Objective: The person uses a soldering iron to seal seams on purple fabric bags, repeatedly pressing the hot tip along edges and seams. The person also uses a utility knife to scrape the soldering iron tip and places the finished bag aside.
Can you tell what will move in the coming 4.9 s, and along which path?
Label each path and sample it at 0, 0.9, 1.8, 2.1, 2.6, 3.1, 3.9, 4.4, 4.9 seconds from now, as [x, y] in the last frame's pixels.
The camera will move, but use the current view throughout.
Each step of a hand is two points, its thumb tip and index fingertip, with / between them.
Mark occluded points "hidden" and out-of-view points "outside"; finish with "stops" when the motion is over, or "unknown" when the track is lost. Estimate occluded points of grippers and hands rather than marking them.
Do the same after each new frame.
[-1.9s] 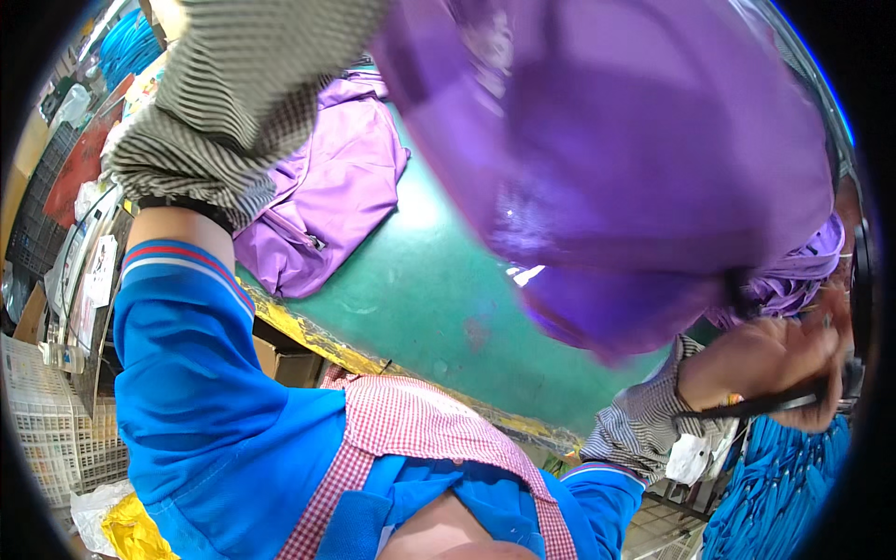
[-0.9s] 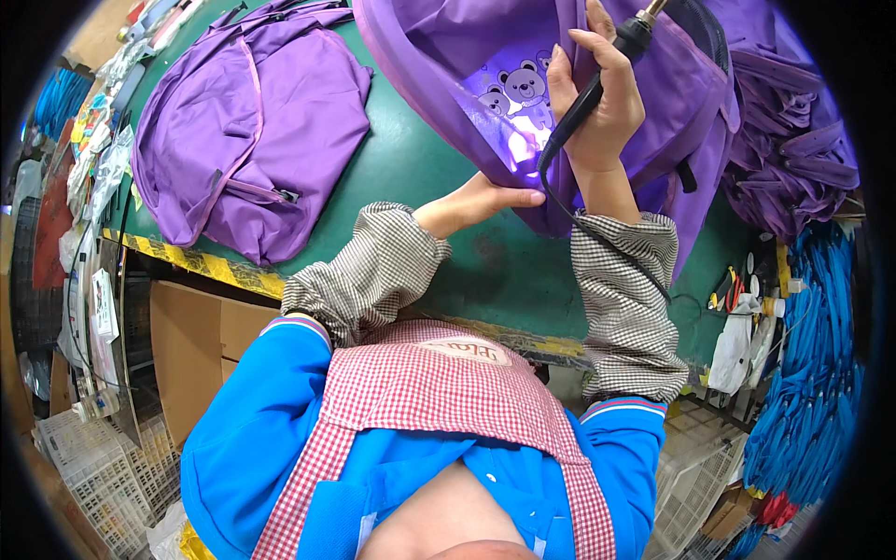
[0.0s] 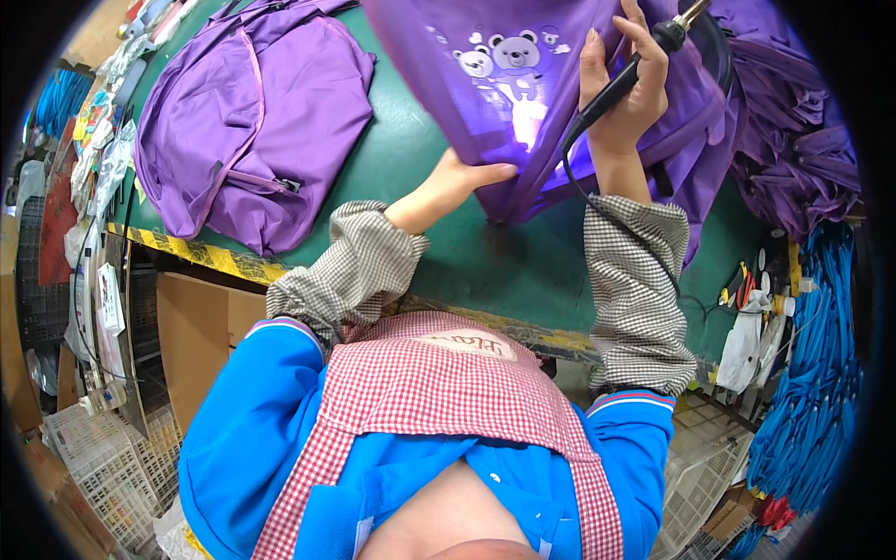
black soldering iron: [647, 59] [621, 92] [535, 233] [621, 129] [581, 223] [537, 220] [697, 301] [695, 280] [637, 214]
purple fabric bag: [560, 91] [578, 103] [585, 129] [582, 122] [621, 106] [625, 110] hidden outside outside
left hand: [516, 166]/[516, 137] [535, 155]/[524, 124] [531, 155]/[524, 137] [526, 158]/[515, 126] [549, 122]/[535, 100] [556, 119]/[545, 96] unknown
right hand: [588, 28]/[615, 18] [587, 70]/[612, 49] [532, 240]/[530, 232] [576, 121]/[596, 105] [563, 234]/[572, 212] [544, 223]/[542, 216] [682, 290]/[688, 293] [684, 264]/[680, 264] [623, 203]/[619, 202]

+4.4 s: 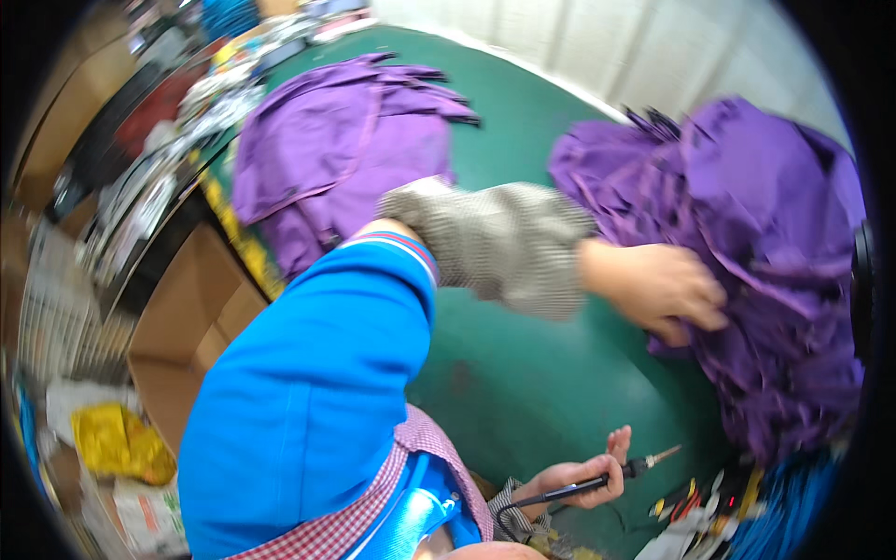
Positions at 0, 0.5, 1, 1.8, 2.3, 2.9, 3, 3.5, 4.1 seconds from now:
black soldering iron: [616, 475] [569, 400] [541, 382] [585, 291] [609, 290] [508, 390] [505, 388] [544, 374] [553, 356]
purple fabric bag: [350, 154] [339, 170] [290, 135] [481, 150] [488, 214] [508, 250] [508, 255] [505, 265] [521, 273]
left hand: [677, 329]/[716, 303] [235, 202]/[229, 207] [234, 117]/[248, 111] [502, 288]/[508, 253] [516, 300]/[524, 277] [529, 307]/[534, 289] [530, 306]/[534, 288] [530, 282]/[533, 261] [533, 311]/[542, 288]
right hand: [610, 458]/[608, 456] [559, 386]/[560, 385] [529, 373]/[535, 370] [537, 261]/[572, 277] [567, 255]/[600, 272] [509, 389]/[509, 384] [505, 385]/[503, 380] [534, 343]/[577, 335] [533, 320]/[576, 326]

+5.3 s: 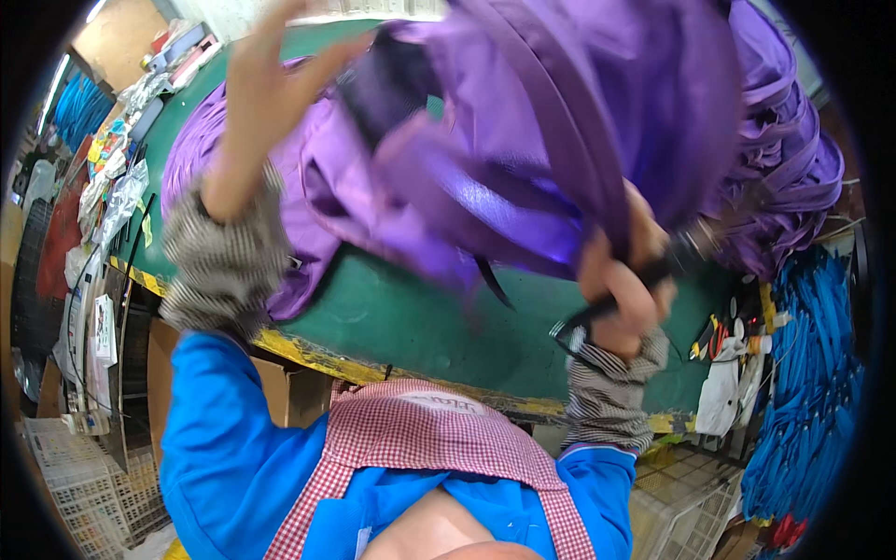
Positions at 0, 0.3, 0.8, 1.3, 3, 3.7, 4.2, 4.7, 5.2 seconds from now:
black soldering iron: [658, 266] [809, 353] [585, 151] [572, 146] [581, 290] [529, 337] [519, 330] [554, 334] [676, 370]
purple fabric bag: [560, 133] [486, 128] [500, 178] [536, 195] [559, 202] [568, 219] [565, 218] [570, 208] [638, 137]
right hand: [601, 217]/[619, 190] [807, 267]/[817, 286] [543, 155]/[556, 138] [517, 139]/[543, 122] [538, 303]/[572, 271] [525, 343]/[523, 330] [516, 330]/[512, 320] [535, 311]/[538, 302] [640, 357]/[654, 354]

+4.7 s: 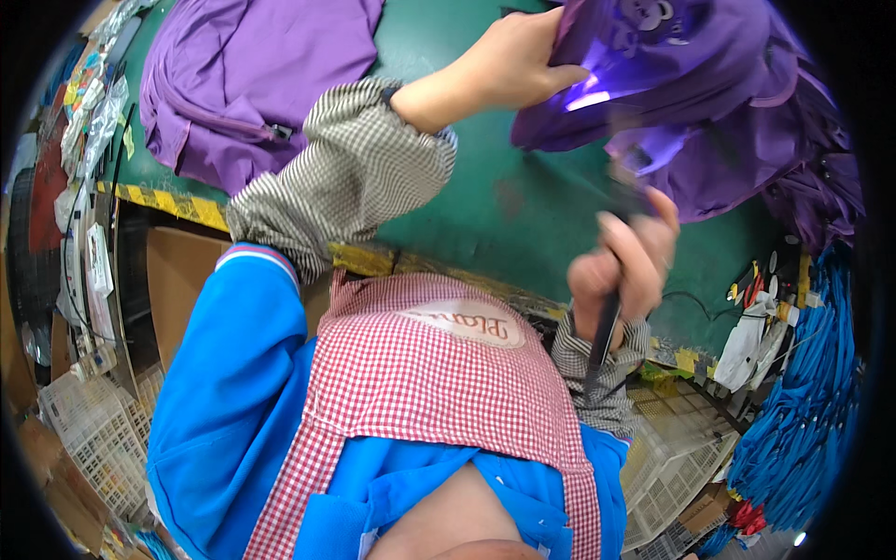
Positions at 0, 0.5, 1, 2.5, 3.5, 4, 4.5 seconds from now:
black soldering iron: [623, 238] [747, 327] [714, 267] [671, 163] [654, 53] [580, 193] [611, 163]
purple fabric bag: [672, 77] [736, 40] hidden hidden hidden hidden hidden
purple fabric bag: [255, 77] [255, 77] [255, 77] outside [499, 19] [500, 38] [512, 43]
right hand: [602, 202]/[608, 191] [718, 298]/[730, 298] [704, 259]/[702, 257] [647, 145]/[654, 141] [589, 31]/[628, 40] [575, 191]/[573, 183] [573, 132]/[625, 111]

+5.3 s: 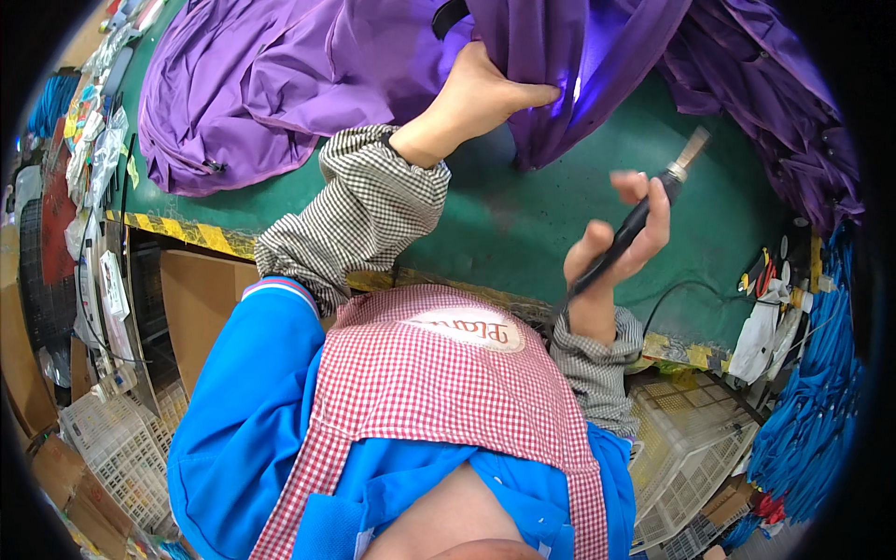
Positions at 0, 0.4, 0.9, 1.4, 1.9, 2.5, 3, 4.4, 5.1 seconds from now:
black soldering iron: [650, 204] [574, 192] [720, 118] hidden outside outside [557, 228] [636, 183] [581, 222]
purple fabric bag: [532, 56] [543, 59] outside outside [528, 30] [599, 37] [606, 59] [653, 43] [648, 28]
left hand: [556, 94]/[547, 69] [561, 96]/[551, 77] [370, 12]/outside unknown
right hand: [596, 197]/[626, 168] [570, 189]/[566, 179] [642, 80]/[665, 68] unknown

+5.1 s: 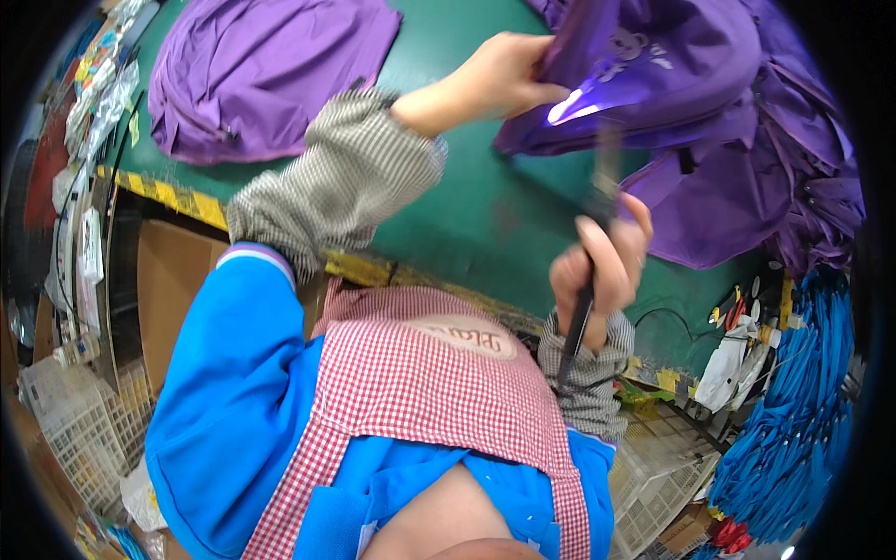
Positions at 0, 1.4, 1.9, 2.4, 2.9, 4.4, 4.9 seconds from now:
black soldering iron: [595, 238] [684, 255] [638, 209] [665, 185] [660, 91] [639, 216] [598, 180]
purple fabric bag: [266, 70] [266, 70] [267, 50] outside [544, 7] [534, 75] [562, 84]
left hand: [572, 95]/[573, 68] [270, 62]/[248, 47] [191, 86]/[219, 82] outside [549, 96]/[537, 70] [562, 108]/[554, 84] [579, 122]/[572, 81]
right hand: [585, 210]/[600, 199] [674, 239]/[671, 233] [624, 196]/[620, 190] [644, 161]/[646, 155] [597, 64]/[636, 78] [604, 198]/[630, 187] [571, 143]/[611, 141]

